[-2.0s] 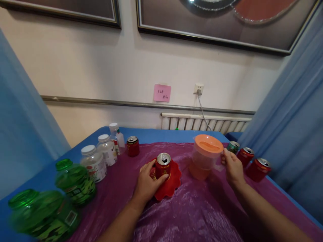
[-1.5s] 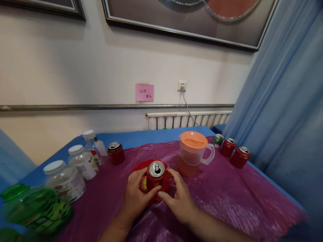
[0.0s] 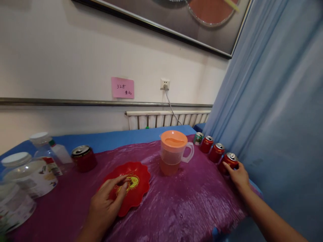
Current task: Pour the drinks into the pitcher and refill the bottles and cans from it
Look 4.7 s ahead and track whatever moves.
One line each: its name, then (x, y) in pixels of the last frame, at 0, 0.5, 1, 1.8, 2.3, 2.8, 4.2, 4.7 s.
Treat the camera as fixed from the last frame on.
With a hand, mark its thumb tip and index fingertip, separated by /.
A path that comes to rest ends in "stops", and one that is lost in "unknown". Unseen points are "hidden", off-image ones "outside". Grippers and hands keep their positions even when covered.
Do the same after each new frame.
red can with black rim: (84, 159) (84, 159) (84, 159) (111, 168) (131, 185) (132, 189) (123, 180) (125, 180)
clear pitcher with orange lid: (172, 153) (172, 153) (172, 153) (172, 153) (172, 153) (172, 153) (172, 157) (165, 164)
left hand: (127, 185)/(127, 178) (124, 191)/(129, 184) (119, 196)/(123, 190) (104, 190)/(83, 179) (131, 194)/(123, 176) (131, 199)/(127, 177) (126, 188)/(114, 173) (125, 192)/(116, 175)
right hand: (224, 161)/(231, 162) (208, 188)/(212, 180) (75, 175)/(82, 159) (104, 174)/(107, 150) (131, 199)/(137, 167) (134, 201)/(138, 172) (189, 149)/(190, 156) (177, 147)/(185, 155)

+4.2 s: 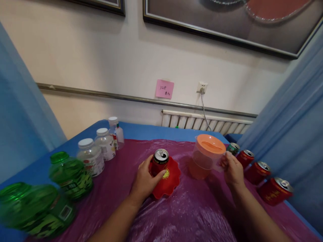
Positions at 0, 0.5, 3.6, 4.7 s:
red can with black rim: (159, 163) (161, 164) (166, 169) (166, 169)
clear pitcher with orange lid: (206, 157) (200, 161) (200, 166) (200, 166)
left hand: (163, 170)/(154, 155) (161, 173)/(156, 157) (166, 182)/(163, 163) (166, 183)/(164, 163)
right hand: (228, 153)/(225, 161) (216, 148)/(222, 158) (199, 151)/(210, 156) (200, 151)/(211, 157)

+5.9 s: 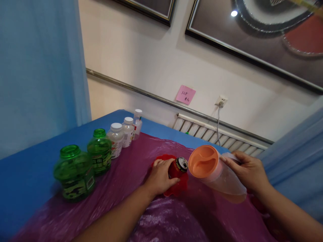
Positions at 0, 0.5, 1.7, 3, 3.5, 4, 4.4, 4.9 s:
clear pitcher with orange lid: (217, 173) hidden (216, 174) (216, 175) (215, 175) (215, 175) (212, 173) (210, 159)
left hand: (177, 181)/(176, 161) (177, 181)/(177, 162) (178, 181)/(177, 162) (178, 182)/(177, 163) (178, 182)/(178, 163) (178, 182)/(178, 163) (177, 181)/(177, 162) (176, 172)/(174, 156)

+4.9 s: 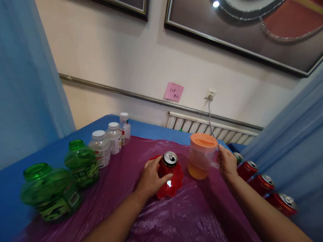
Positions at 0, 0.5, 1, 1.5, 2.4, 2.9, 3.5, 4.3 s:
red can with black rim: (168, 165) (169, 162) (174, 166) (199, 177) (322, 226) (309, 232) stops
clear pitcher with orange lid: (201, 155) (207, 157) stops
left hand: (169, 174)/(165, 158) (171, 170)/(164, 155) (175, 174)/(168, 158) (180, 186)/(178, 160) (176, 173)/(174, 159) (174, 180)/(176, 167) (166, 168)/(164, 154) (168, 167)/(165, 158)
right hand: (220, 145)/(223, 156) (228, 152)/(224, 160) (207, 175)/(214, 162) (185, 188)/(195, 168) (295, 216)/(313, 226) unknown

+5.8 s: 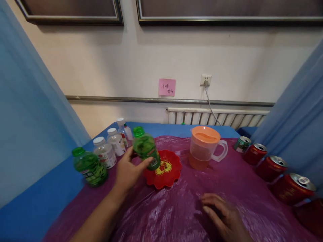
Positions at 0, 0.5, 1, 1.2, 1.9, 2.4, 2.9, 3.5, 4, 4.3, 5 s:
clear pitcher with orange lid: (203, 147) (203, 147) (195, 145) (194, 139) (185, 134) (184, 133) (184, 133) (183, 133) stops
green plastic bottle: (146, 149) (160, 154) (161, 157) (161, 157) stops
left hand: (151, 157)/(142, 148) (161, 159)/(155, 149) (162, 162)/(157, 151) (162, 162)/(157, 152) (163, 166)/(159, 153) stops
right hand: (206, 207)/(202, 206) (222, 150)/(225, 147) (212, 130)/(218, 140) (207, 119)/(215, 128) (184, 112)/(200, 116) (179, 113)/(198, 115) (180, 112)/(200, 113) (179, 112)/(199, 113) stops

